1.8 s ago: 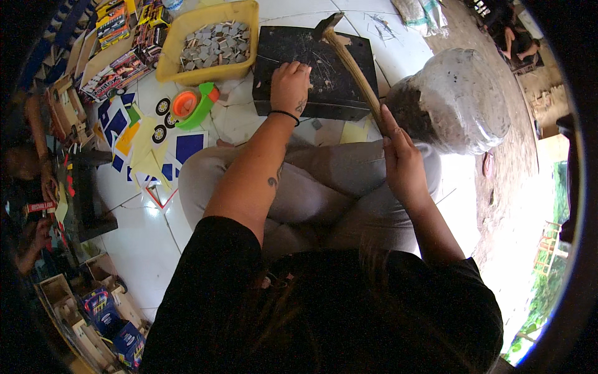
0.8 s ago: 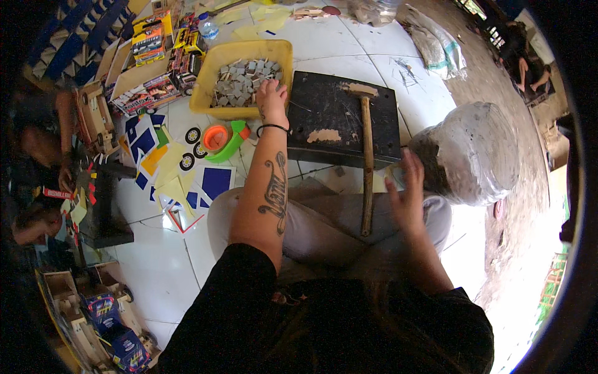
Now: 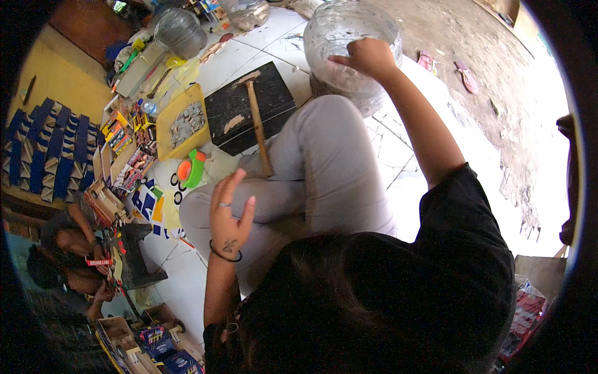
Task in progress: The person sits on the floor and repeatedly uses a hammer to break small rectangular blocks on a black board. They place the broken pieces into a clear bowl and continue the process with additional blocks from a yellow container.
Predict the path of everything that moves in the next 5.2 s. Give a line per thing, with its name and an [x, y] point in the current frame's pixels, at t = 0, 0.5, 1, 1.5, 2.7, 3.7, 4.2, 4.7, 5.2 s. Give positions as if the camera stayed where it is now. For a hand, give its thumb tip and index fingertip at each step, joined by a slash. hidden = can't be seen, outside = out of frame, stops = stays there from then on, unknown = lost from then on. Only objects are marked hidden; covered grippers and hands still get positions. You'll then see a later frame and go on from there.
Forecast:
large clear plastic tub of brown tiles: [352, 56] [383, 89] [387, 103] [387, 103] [386, 101] [387, 105] [383, 101] [364, 97] [380, 91]
small handful of grey square tiles: hidden hidden hidden hidden hidden hidden [387, 83] [288, 82] [242, 102]
left hand: [253, 196]/[242, 170] [365, 146]/[373, 133] [359, 155]/[361, 152] [362, 154]/[363, 153] [360, 158]/[362, 148] [359, 156]/[364, 149] [364, 158]/[365, 152] [373, 161]/[379, 151] [380, 168]/[383, 154]
right hand: [331, 59]/[359, 60] [373, 157]/[378, 149] [366, 121]/[368, 117] [374, 91]/[370, 89] [378, 76]/[379, 76] [380, 83]/[385, 80] [387, 68]/[379, 73] [309, 39]/[313, 69] [236, 84]/[243, 89]

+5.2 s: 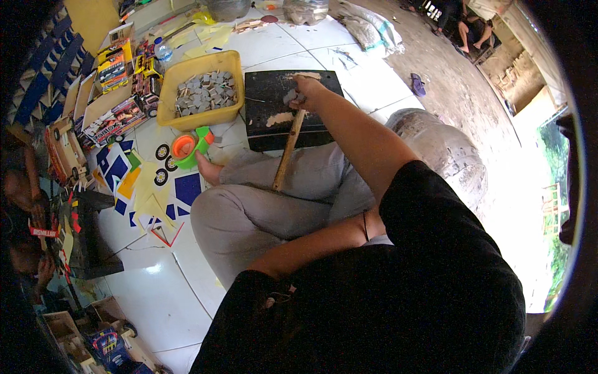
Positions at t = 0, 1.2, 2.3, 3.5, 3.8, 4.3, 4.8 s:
large clear plastic tub of brown tiles: [441, 157] [437, 160] [441, 158] [444, 157] [447, 154] [448, 160] [453, 166]
small handful of grey square tiles: [292, 97] [281, 90] stops
left hand: [416, 219]/[419, 207] [406, 214]/[415, 202] [259, 114]/[249, 106] [443, 116]/[448, 100] [443, 121]/[451, 101] [440, 130]/[454, 111] [442, 138]/[460, 121]
right hand: [291, 75]/[292, 84] [432, 155]/[420, 143] [419, 163]/[423, 141] [402, 170]/[399, 152] [422, 153]/[418, 137] [384, 153]/[390, 135] [393, 140]/[404, 126]

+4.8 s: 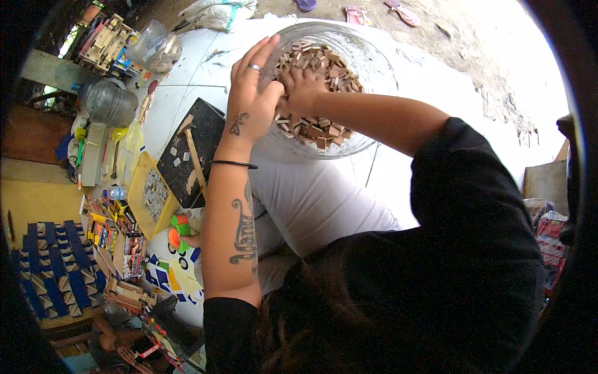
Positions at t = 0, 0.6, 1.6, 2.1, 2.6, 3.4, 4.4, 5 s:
large clear plastic tub of brown tiles: [326, 90] [337, 94] [330, 90] [326, 91] [331, 93] [335, 96] stops
left hand: [277, 84]/[280, 39] [288, 88]/[297, 39] [279, 91]/[283, 41] [272, 83]/[271, 39] [282, 86]/[284, 39] [286, 88]/[290, 39] [292, 86]/[296, 40] [292, 86]/[296, 40]
right hand: [280, 103]/[285, 75] [278, 84]/[292, 59] [267, 78]/[277, 60] [317, 121]/[304, 115] [292, 88]/[296, 81] [299, 102]/[306, 90] [311, 78]/[316, 70] [308, 72]/[310, 69]

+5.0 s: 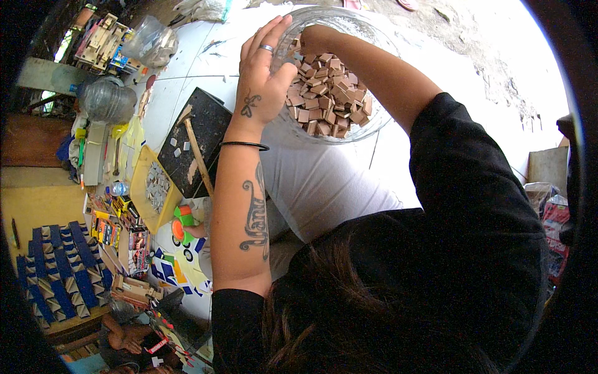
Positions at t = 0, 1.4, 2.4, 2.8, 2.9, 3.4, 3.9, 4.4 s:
right hand: [306, 56]/[307, 54] [305, 69]/[310, 59] [297, 58]/[295, 47] [282, 36]/[295, 43] [283, 38]/[295, 44] [283, 62]/[291, 56] [284, 37]/[289, 36] [272, 43]/[278, 41]

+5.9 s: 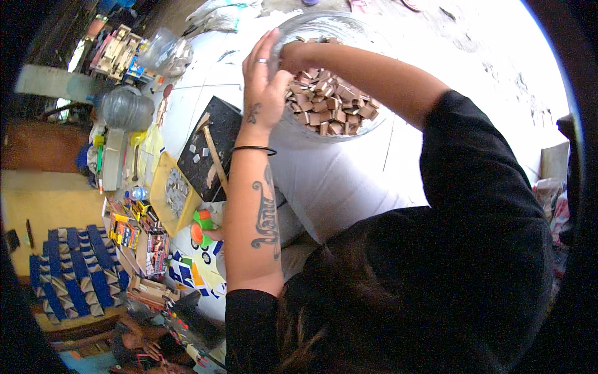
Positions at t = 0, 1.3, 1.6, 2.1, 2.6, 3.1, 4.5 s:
large clear plastic tub of brown tiles: [335, 78] [306, 45] [306, 41] [305, 85] [343, 81] [348, 81] hidden
left hand: [282, 75]/[276, 33] [333, 46]/[308, 14] [327, 47]/[306, 17] [297, 60]/[279, 28] [302, 76]/[302, 31] [300, 81]/[300, 35] unknown
right hand: [287, 79]/[290, 74] [183, 156]/[201, 144] [159, 169]/[175, 152] [313, 62]/[306, 75] [296, 83]/[294, 70] [303, 64]/[313, 48] [325, 62]/[329, 59]

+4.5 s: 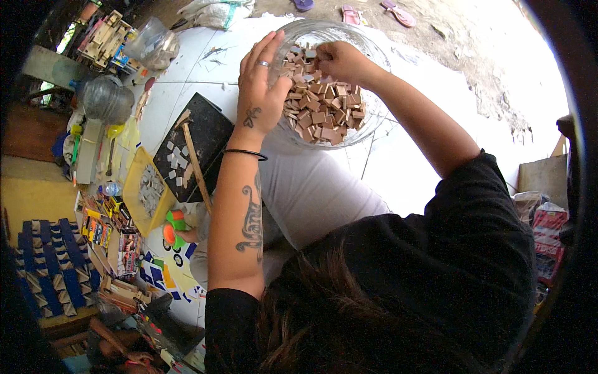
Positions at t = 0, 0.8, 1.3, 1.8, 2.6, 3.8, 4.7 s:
large clear plastic tub of brown tiles: hidden [331, 87] [330, 85] [326, 84] [319, 79] [331, 82] [327, 85]
right hand: [316, 67]/[319, 65] [322, 72]/[322, 64] [299, 47]/[307, 47] [312, 55]/[314, 54] [291, 68]/[296, 62] [279, 53]/[280, 56] [285, 46]/[286, 48]

